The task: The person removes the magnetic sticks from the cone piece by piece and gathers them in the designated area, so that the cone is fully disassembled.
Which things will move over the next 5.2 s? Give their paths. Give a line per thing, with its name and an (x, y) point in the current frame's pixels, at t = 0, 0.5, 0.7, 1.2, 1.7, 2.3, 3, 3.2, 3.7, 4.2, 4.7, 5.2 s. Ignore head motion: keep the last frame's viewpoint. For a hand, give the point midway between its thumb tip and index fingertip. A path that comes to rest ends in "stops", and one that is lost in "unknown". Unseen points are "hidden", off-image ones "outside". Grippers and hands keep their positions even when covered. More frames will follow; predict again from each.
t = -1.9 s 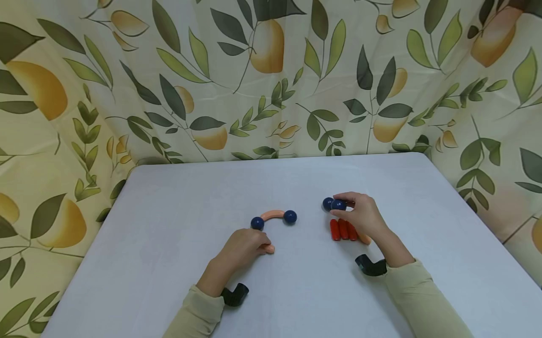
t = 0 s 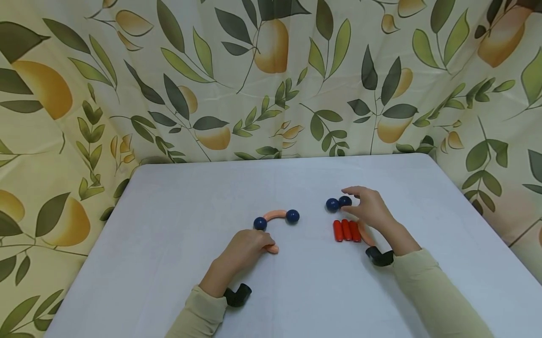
curved peach magnetic stick: (271, 248) (277, 247) (274, 246) (269, 244) (270, 243) (282, 247) (337, 228) (351, 223) (370, 224) (374, 229) stops
dark blue magnetic ball: (260, 223) (260, 223) (260, 223) (263, 226) (265, 227) (265, 227) (265, 227) (265, 227) (265, 227) (265, 227) (265, 228) (269, 232)
left hand: (284, 247) (290, 246) (283, 234) (274, 224) (274, 225) (274, 225) (274, 226) (274, 226) (274, 227) (274, 227) (275, 227) (281, 232)
right hand: (350, 202) (307, 225) (294, 235) (283, 247) (285, 246) (298, 248) (350, 231) (364, 227) (380, 229) (385, 234) (384, 231) (326, 232)

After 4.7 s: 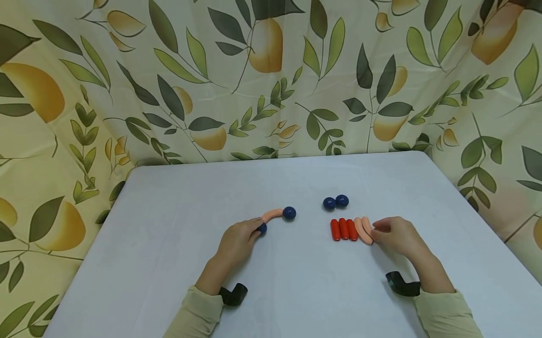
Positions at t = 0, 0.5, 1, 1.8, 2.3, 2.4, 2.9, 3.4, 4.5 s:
dark blue magnetic ball: (262, 228) (266, 232) (272, 237) (278, 245) (281, 248) (282, 249) (303, 239) (341, 212) (358, 202)
curved peach magnetic stick: (271, 214) (272, 215) (270, 219) (262, 233) (264, 237) stops
dark blue magnetic ball: (289, 213) (289, 211) (283, 209) (264, 216) (261, 220) stops
left hand: (272, 227) (278, 232) (283, 239) (277, 237) (282, 247) stops
right hand: (381, 230) (324, 232) (283, 241) (282, 247) (286, 250) (287, 250) (310, 238) (347, 212) (364, 202)

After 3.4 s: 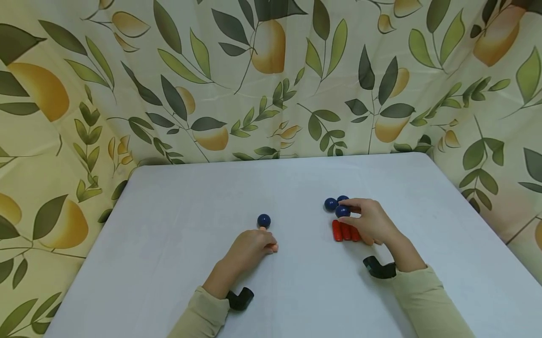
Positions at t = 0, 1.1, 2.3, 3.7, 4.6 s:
dark blue magnetic ball: (342, 212) (359, 203) hidden (357, 202) (357, 202)
curved peach magnetic stick: (268, 239) (267, 240) (269, 240) (267, 240) (301, 241)
dark blue magnetic ball: (263, 221) (264, 221) (264, 221) (264, 222) (283, 214)
left hand: (284, 250) (283, 249) (285, 248) (275, 218) (294, 211)
right hand: (348, 212) (366, 203) (347, 204) (280, 245) (317, 244)

